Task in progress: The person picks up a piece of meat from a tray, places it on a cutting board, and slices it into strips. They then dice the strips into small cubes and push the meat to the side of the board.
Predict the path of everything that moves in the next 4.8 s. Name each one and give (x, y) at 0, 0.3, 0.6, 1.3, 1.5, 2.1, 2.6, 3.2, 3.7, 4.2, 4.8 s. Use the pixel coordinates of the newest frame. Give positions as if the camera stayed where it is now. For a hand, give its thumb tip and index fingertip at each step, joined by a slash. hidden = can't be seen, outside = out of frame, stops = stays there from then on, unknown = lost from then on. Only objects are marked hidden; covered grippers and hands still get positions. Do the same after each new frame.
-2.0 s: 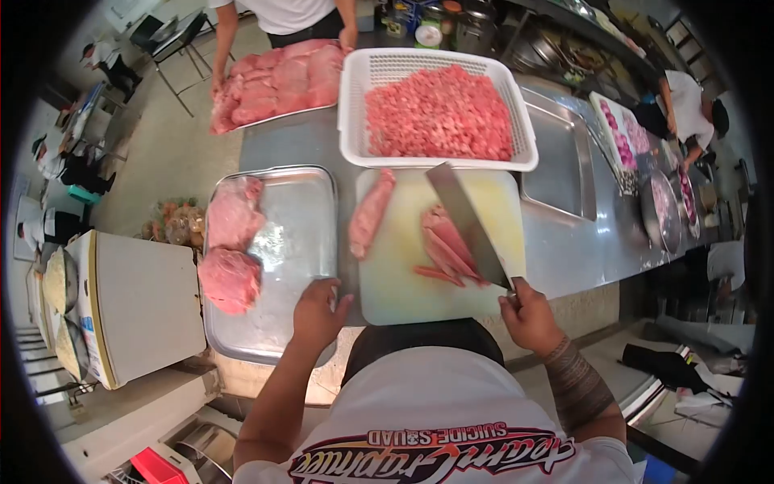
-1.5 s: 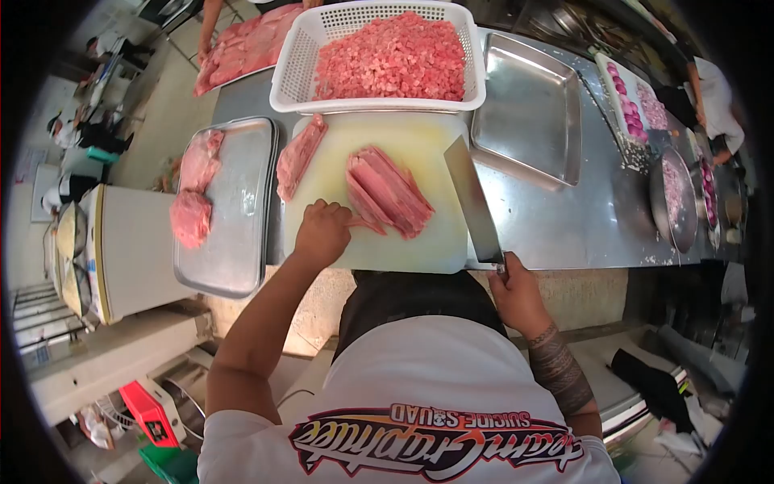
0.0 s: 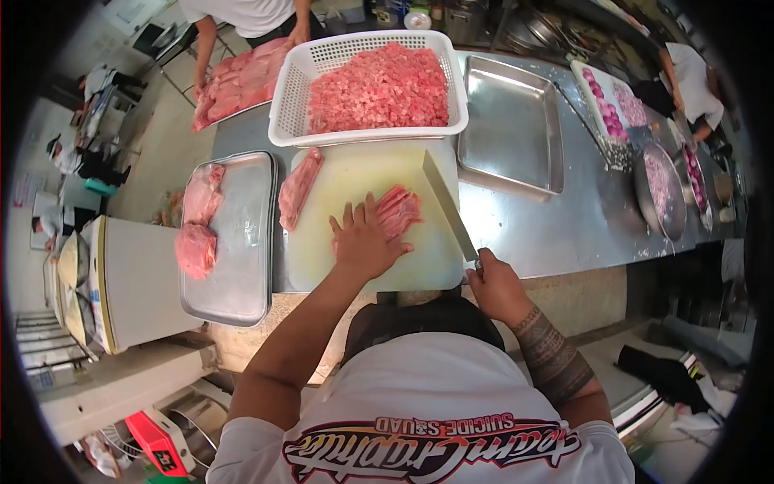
steel cleaver with wooden handle: (451, 211) (467, 213) (485, 219) (393, 220) (420, 225) (465, 205) (439, 214) (443, 221) (431, 214) (417, 209) (421, 213)
bunch of cut raw pork pieces: (383, 219) (375, 228) (388, 234) (388, 234) (388, 234) (375, 228) stops
left hand: (404, 244)/(369, 201) (414, 238)/(393, 194) (474, 227)/(486, 203) (381, 227)/(383, 220) (414, 232)/(417, 218) (416, 217)/(391, 191) (411, 210)/(389, 192) (398, 208)/(398, 195) (400, 209)/(396, 196) (398, 207)/(393, 197) (402, 220)/(389, 197)
right hand: (471, 273)/(480, 265) (507, 271)/(512, 257) (562, 269)/(565, 244) (598, 275)/(580, 222) (509, 265)/(487, 233) (497, 271)/(500, 249) (477, 274)/(480, 254) (487, 286)/(491, 272) (477, 279)/(480, 269) (457, 269)/(461, 258) (468, 277)/(474, 266)

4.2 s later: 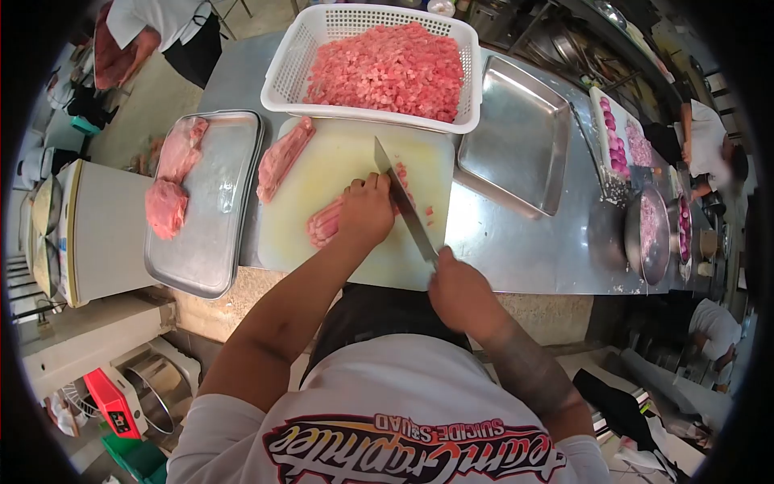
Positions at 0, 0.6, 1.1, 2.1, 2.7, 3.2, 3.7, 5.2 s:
steel cleaver with wooden handle: (406, 206) (411, 212) (397, 199) (376, 187) (397, 200) (397, 201) (375, 187) (381, 201)
bunch of cut raw pork pieces: (352, 212) (355, 210) (354, 209) (355, 209) (358, 205) (362, 205) (360, 208) (372, 205)
left hand: (385, 198)/(382, 186) (388, 212)/(378, 185) (381, 205)/(373, 185) (377, 204)/(368, 191) (368, 229)/(349, 180) (366, 201)/(354, 179) (373, 211)/(360, 186) (370, 217)/(350, 190)
right hand: (438, 277)/(444, 266) (448, 289)/(455, 278) (439, 279)/(442, 261) (406, 255)/(411, 240) (434, 266)/(439, 248) (436, 263)/(439, 250) (420, 249)/(423, 233) (427, 271)/(434, 257)

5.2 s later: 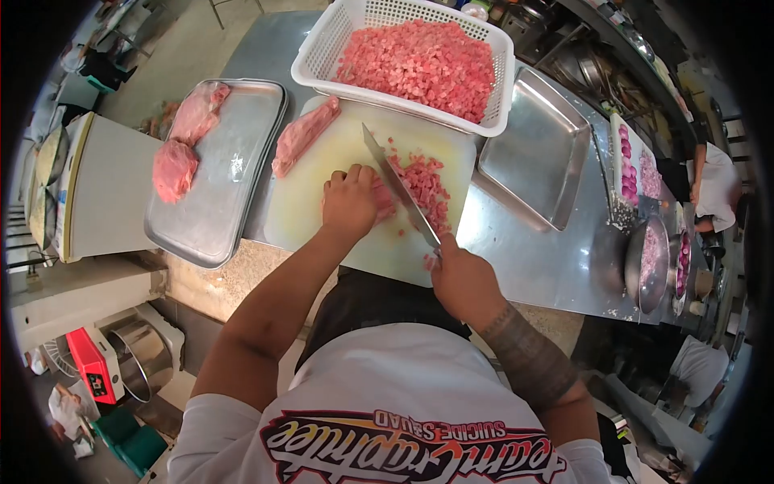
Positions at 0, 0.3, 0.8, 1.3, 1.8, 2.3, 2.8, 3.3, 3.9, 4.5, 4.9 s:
steel cleaver with wooden handle: (402, 190) (380, 176) (376, 177) (387, 183) (366, 172) (381, 201) (375, 199) (377, 195) (392, 198) (405, 217) (373, 171)
bunch of cut raw pork pieces: (389, 194) (387, 190) (389, 192) (387, 192) (388, 192) (388, 197) (389, 199) (389, 199) (405, 193) stops
left hand: (385, 205)/(368, 176) (378, 197)/(368, 177) (371, 191)/(366, 177) (370, 198)/(364, 180) (366, 194)/(362, 180) (356, 194)/(358, 181) (355, 193)/(353, 183) (379, 229)/(352, 181) (388, 223)/(368, 173) (366, 194)/(367, 181) (365, 193)/(363, 181)
right hand: (438, 267)/(447, 254) (414, 246)/(420, 230) (412, 250)/(418, 225) (420, 255)/(429, 242) (401, 243)/(407, 223) (425, 279)/(428, 263) (415, 274)/(419, 257) (408, 261)/(417, 246) (417, 270)/(423, 257) (438, 296)/(448, 277) (403, 242)/(412, 224)

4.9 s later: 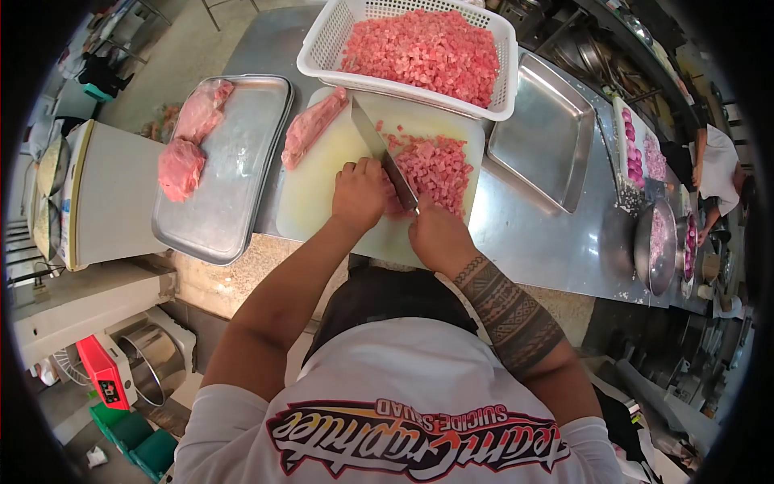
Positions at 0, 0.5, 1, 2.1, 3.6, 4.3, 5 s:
steel cleaver with wooden handle: (385, 159) (379, 162) (378, 170) (381, 179) (365, 189) (355, 163) (356, 160)
bunch of cut raw pork pieces: (420, 175) (415, 177) (413, 178) (412, 179) (407, 186) stops
left hand: (378, 181)/(375, 169) (375, 182)/(372, 170) (377, 196)/(367, 172) (361, 185)/(363, 173) (355, 191)/(356, 180) (352, 191)/(354, 182) (345, 194)/(348, 190)
right hand: (419, 227)/(426, 209) (409, 226)/(416, 210) (409, 242)/(418, 229) (411, 256)/(421, 245) (384, 258)/(394, 247) (368, 229)/(381, 219) (372, 231)/(385, 218)

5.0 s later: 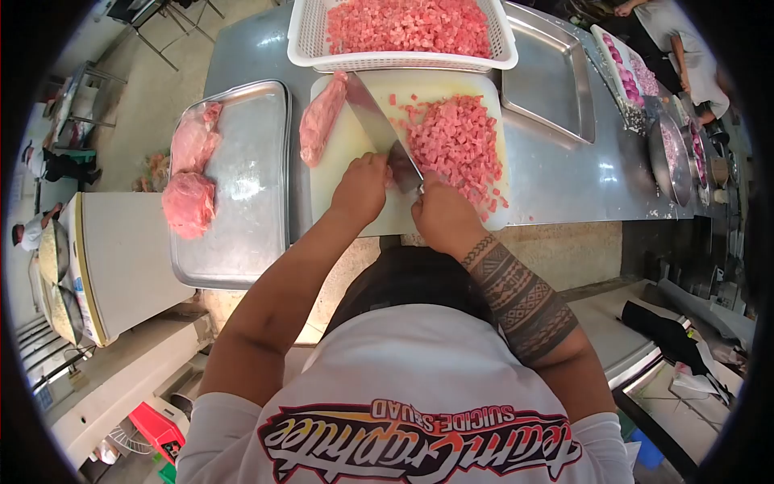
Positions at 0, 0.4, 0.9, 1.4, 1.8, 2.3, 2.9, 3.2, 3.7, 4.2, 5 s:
steel cleaver with wooden handle: (385, 137) (402, 170) (399, 162) (400, 155) (428, 152) (520, 154) (493, 132) (520, 142) (476, 146) (489, 170) (501, 63)
bunch of cut raw pork pieces: (451, 150) (453, 151) (455, 150) (458, 148) (478, 138) (464, 155) (449, 159) (450, 157) (438, 152) (447, 148) (428, 146)
left hand: (380, 176)/(381, 171) (378, 179)/(379, 178) (373, 182)/(375, 182) (374, 184)/(375, 178) (467, 201)/(484, 166) (434, 150)/(409, 104) (415, 191)/(384, 143) (491, 230)/(477, 170) (512, 190)/(489, 149) (508, 183)/(494, 148) (496, 26)/outside
right hand: (422, 204)/(430, 188) (451, 247)/(459, 223) (446, 232)/(453, 215) (441, 214)/(448, 202) (505, 200)/(504, 187) (577, 204)/(572, 175) (533, 183)/(527, 171) (556, 181)/(552, 182) (502, 213)/(500, 203) (520, 223)/(516, 217) (529, 109)/(524, 106)

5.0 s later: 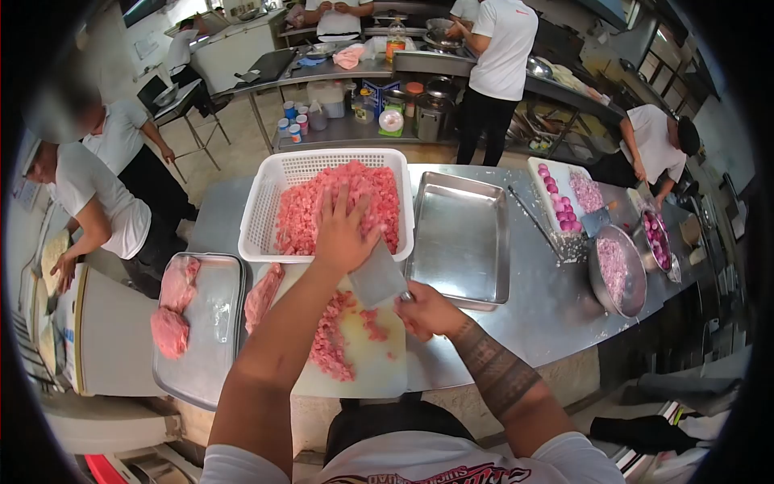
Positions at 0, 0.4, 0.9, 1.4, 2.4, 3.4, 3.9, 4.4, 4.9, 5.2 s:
steel cleaver with wooden handle: (374, 269) (416, 350) (354, 319) (419, 360) (344, 295) (343, 338) (352, 319) (509, 353) (519, 324) (518, 317)
bunch of cut raw pork pieces: (330, 335) (330, 335) (336, 345) (331, 349) (333, 285) hidden hidden hidden hidden hidden
left hand: (379, 228)/(368, 193) (322, 264)/(322, 251) (325, 337)/(329, 314) (330, 385)/(322, 333) (354, 320)/(336, 276) (350, 353)/(336, 317) (334, 205)/(325, 177) (359, 294)/(350, 259) (442, 391)/(443, 378) (434, 378)/(433, 373)
right hand: (396, 307)/(395, 304) (431, 406)/(435, 396) (393, 364)/(392, 360) (424, 409)/(426, 406) (339, 358)/(343, 355) (346, 393)/(352, 386) (365, 389)/(370, 382) (490, 406)/(494, 405) (532, 370)/(532, 366) (533, 364)/(533, 359)

